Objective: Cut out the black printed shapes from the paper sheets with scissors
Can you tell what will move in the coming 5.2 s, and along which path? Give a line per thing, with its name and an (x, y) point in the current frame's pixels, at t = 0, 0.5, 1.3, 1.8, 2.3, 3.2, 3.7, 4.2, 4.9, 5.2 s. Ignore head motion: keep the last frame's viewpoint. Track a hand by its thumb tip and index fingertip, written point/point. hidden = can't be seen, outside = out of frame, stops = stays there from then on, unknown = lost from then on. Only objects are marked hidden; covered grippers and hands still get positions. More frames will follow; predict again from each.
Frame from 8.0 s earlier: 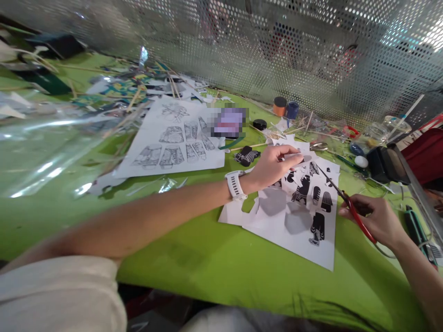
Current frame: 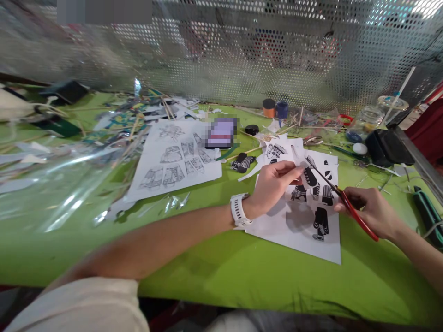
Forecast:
small paper piece with black striped oval shape: (310, 176) (312, 180) (312, 180) (307, 179) (295, 173) (297, 172) (295, 167) (296, 165) (292, 165) (287, 160)
left hand: (306, 169)/(304, 175) (308, 172)/(305, 177) (311, 174)/(305, 181) (308, 172)/(302, 173) (303, 165)/(302, 162) (304, 167)/(304, 158) (305, 168)/(307, 159) (307, 171)/(306, 155) (309, 163)/(304, 168) (304, 161)/(299, 164)

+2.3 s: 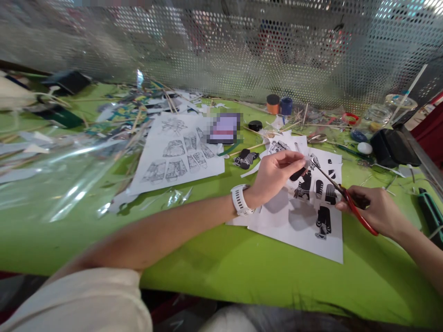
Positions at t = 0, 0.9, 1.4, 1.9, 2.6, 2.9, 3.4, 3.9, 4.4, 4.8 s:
small paper piece with black striped oval shape: (299, 172) (301, 170) (299, 166) (300, 163) (296, 163) (291, 158) (294, 161) (295, 163) (296, 164) (293, 158)
left hand: (308, 163)/(307, 161) (309, 165)/(309, 157) (309, 167)/(312, 157) (311, 169)/(310, 153) (314, 161)/(308, 166) (309, 159)/(304, 162) (308, 163)/(301, 171) (311, 163)/(301, 173) (312, 165)/(308, 166) (308, 160)/(304, 161)

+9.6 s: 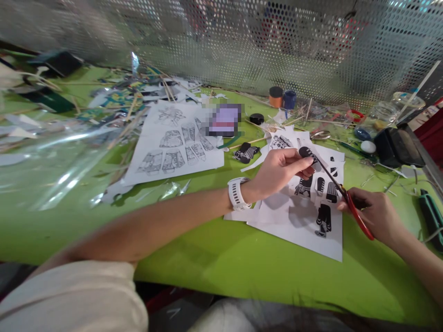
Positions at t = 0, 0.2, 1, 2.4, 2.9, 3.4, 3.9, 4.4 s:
small paper piece with black striped oval shape: (309, 157) (310, 159) (314, 165) (311, 158) (315, 165) (315, 165) (313, 162) (311, 156)
left hand: (317, 161)/(313, 169) (318, 164)/(315, 172) (325, 171)/(318, 179) (316, 163)/(309, 164) (321, 170)/(317, 173) (320, 170)/(319, 171) (318, 168)/(313, 166) (311, 162)/(311, 157)

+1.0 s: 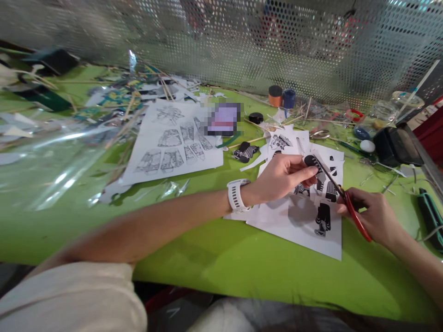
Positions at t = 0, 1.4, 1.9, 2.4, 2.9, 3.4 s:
left hand: (324, 170)/(317, 179) (315, 163)/(308, 163) (321, 170)/(316, 172) (320, 169)/(318, 171) (317, 167)/(312, 165) (310, 161)/(310, 156)

